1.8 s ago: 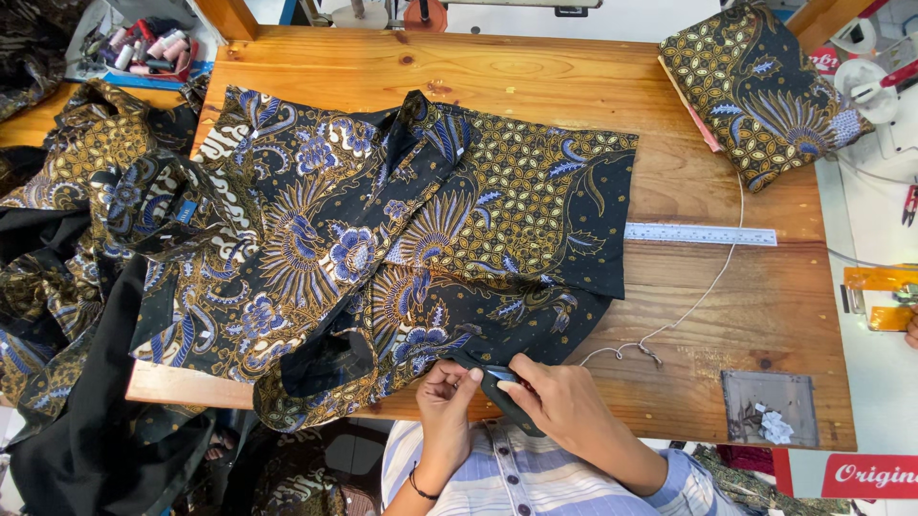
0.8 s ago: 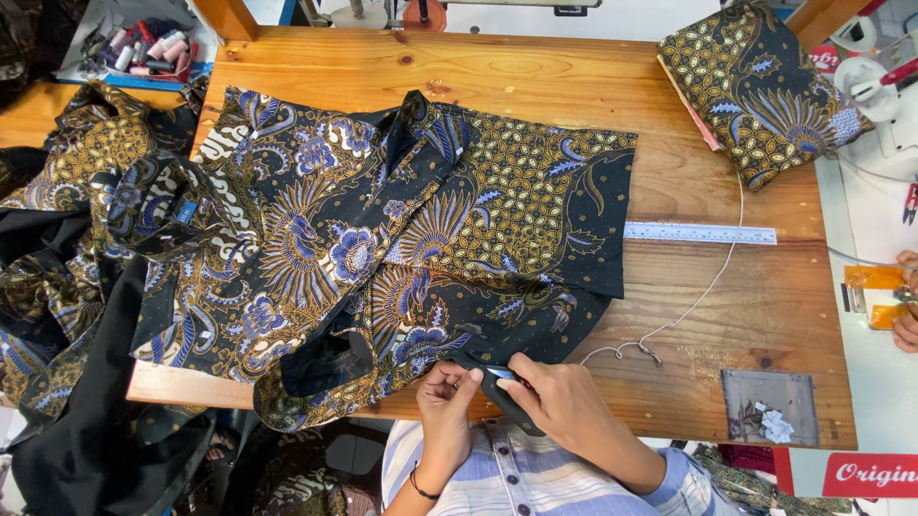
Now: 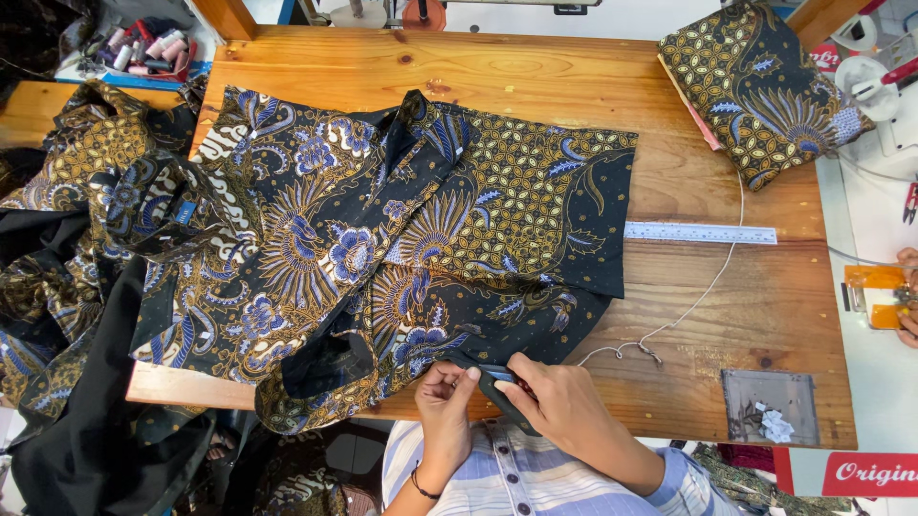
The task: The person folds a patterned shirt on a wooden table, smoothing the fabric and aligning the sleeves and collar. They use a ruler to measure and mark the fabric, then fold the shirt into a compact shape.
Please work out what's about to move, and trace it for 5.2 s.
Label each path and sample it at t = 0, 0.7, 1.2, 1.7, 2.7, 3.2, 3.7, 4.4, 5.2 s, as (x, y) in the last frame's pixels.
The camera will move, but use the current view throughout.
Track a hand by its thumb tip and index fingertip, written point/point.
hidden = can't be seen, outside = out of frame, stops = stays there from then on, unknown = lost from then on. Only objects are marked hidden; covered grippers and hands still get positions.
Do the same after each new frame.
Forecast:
red and green thread snips on a string: (515, 380) (516, 383) (515, 383) (515, 382) (514, 378) (540, 364) (528, 359) (527, 353) (513, 357)
right hand: (500, 386)/(520, 379) (497, 383)/(517, 378) (497, 385)/(517, 378) (497, 383)/(515, 376) (495, 381)/(515, 378) (513, 370)/(527, 371) (503, 351)/(506, 356) (510, 365)/(515, 338) (506, 373)/(521, 350)

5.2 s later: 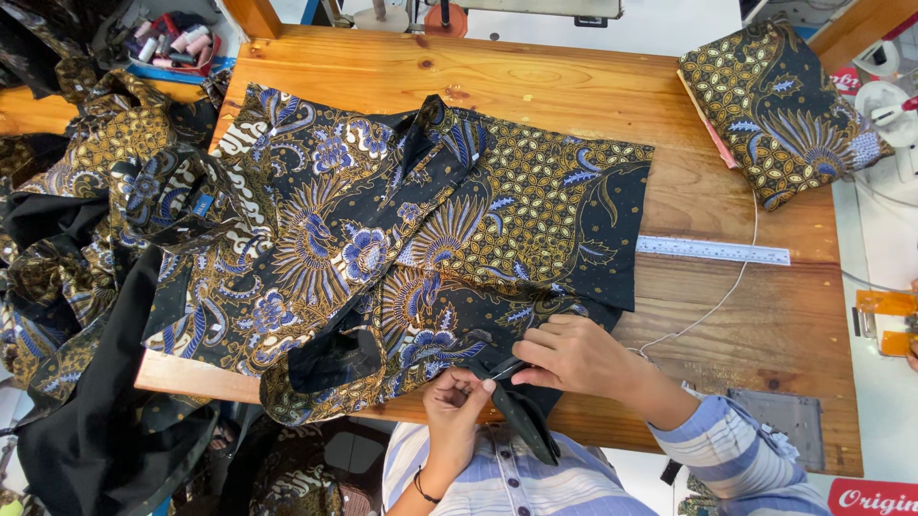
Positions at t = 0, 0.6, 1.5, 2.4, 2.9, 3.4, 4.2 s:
red and green thread snips on a string: (522, 364) (520, 364) (534, 400) (537, 377) (535, 378) (527, 389) (527, 388)
right hand: (514, 381)/(530, 358) (512, 380)/(528, 359) (502, 404)/(502, 380) (508, 395)/(517, 388) (512, 388)/(527, 369) (511, 393)/(530, 384) (508, 395)/(529, 385)

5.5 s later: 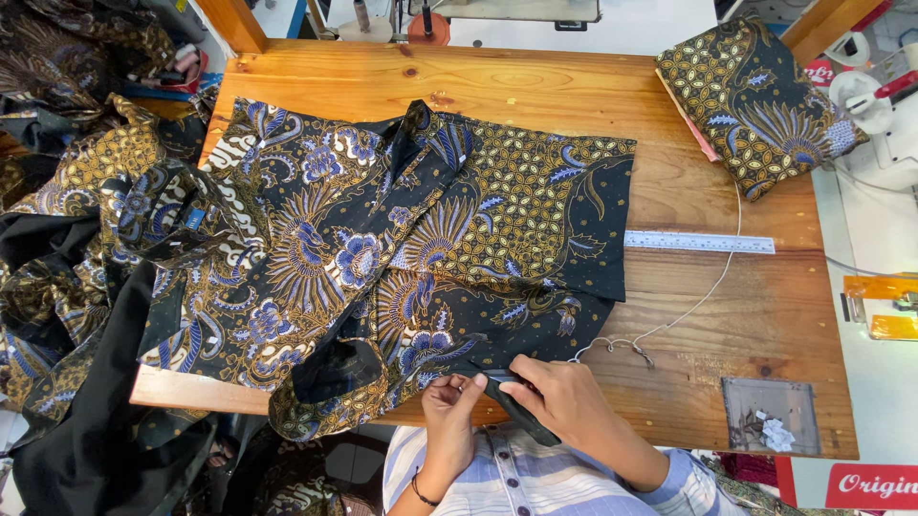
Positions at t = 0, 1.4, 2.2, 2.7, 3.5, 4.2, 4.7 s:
black, gold and blue batik shirt: (394, 267) (393, 270) (396, 272) (404, 269) (402, 274) (387, 231) (380, 227)
red and green thread snips on a string: (519, 381) (517, 420) (534, 435) (551, 443) (711, 292) stops
left hand: (480, 380)/(474, 376) (456, 380)/(465, 377) (461, 393)/(472, 397) (461, 404)/(467, 405) (267, 344)/(270, 321) (385, 383)/(386, 345) (288, 316)/(292, 312)
right hand: (504, 387)/(523, 379) (511, 409)/(502, 397) (524, 423)/(529, 416) (544, 436)/(553, 426) (516, 350)/(529, 304) (423, 378)/(412, 358) (627, 348)/(630, 343)

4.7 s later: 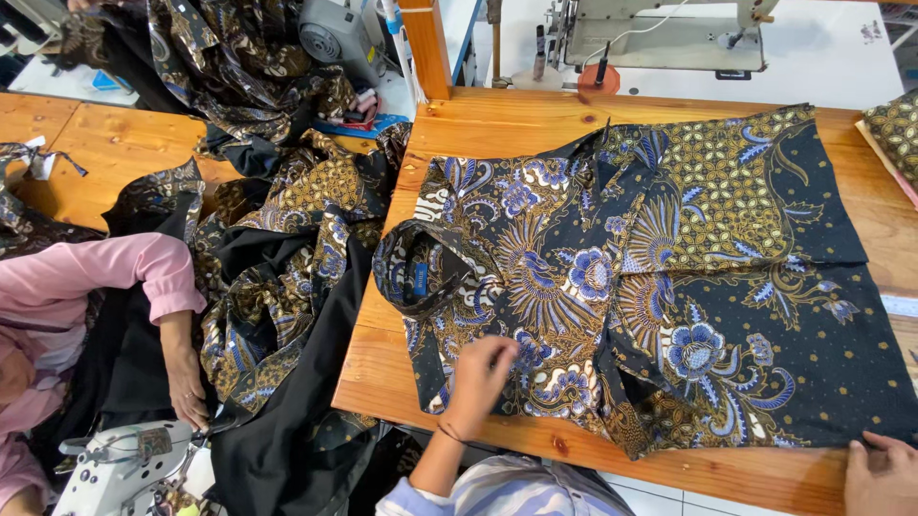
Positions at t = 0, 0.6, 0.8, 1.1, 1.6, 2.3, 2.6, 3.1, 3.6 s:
black, gold and blue batik shirt: (622, 280) (619, 281) (617, 278) (617, 276) (619, 271) (623, 268) (616, 272) (605, 274) (604, 269)
red and green thread snips on a string: outside outside outside outside outside outside outside (742, 251) (512, 280)
left hand: (517, 353)/(517, 349) (419, 286)/(409, 294) (419, 286)/(411, 293) (420, 284)/(411, 290) (487, 309)/(476, 300) (469, 289)/(474, 297) (468, 291)/(473, 294) (479, 276)/(480, 283) (478, 273)/(478, 281)
right hand: (857, 439)/(863, 434) (473, 295)/(477, 287) (473, 291)/(485, 287) (491, 288)/(493, 287) (712, 354)/(705, 352) outside outside (708, 247)/(735, 224) (499, 274)/(508, 258)

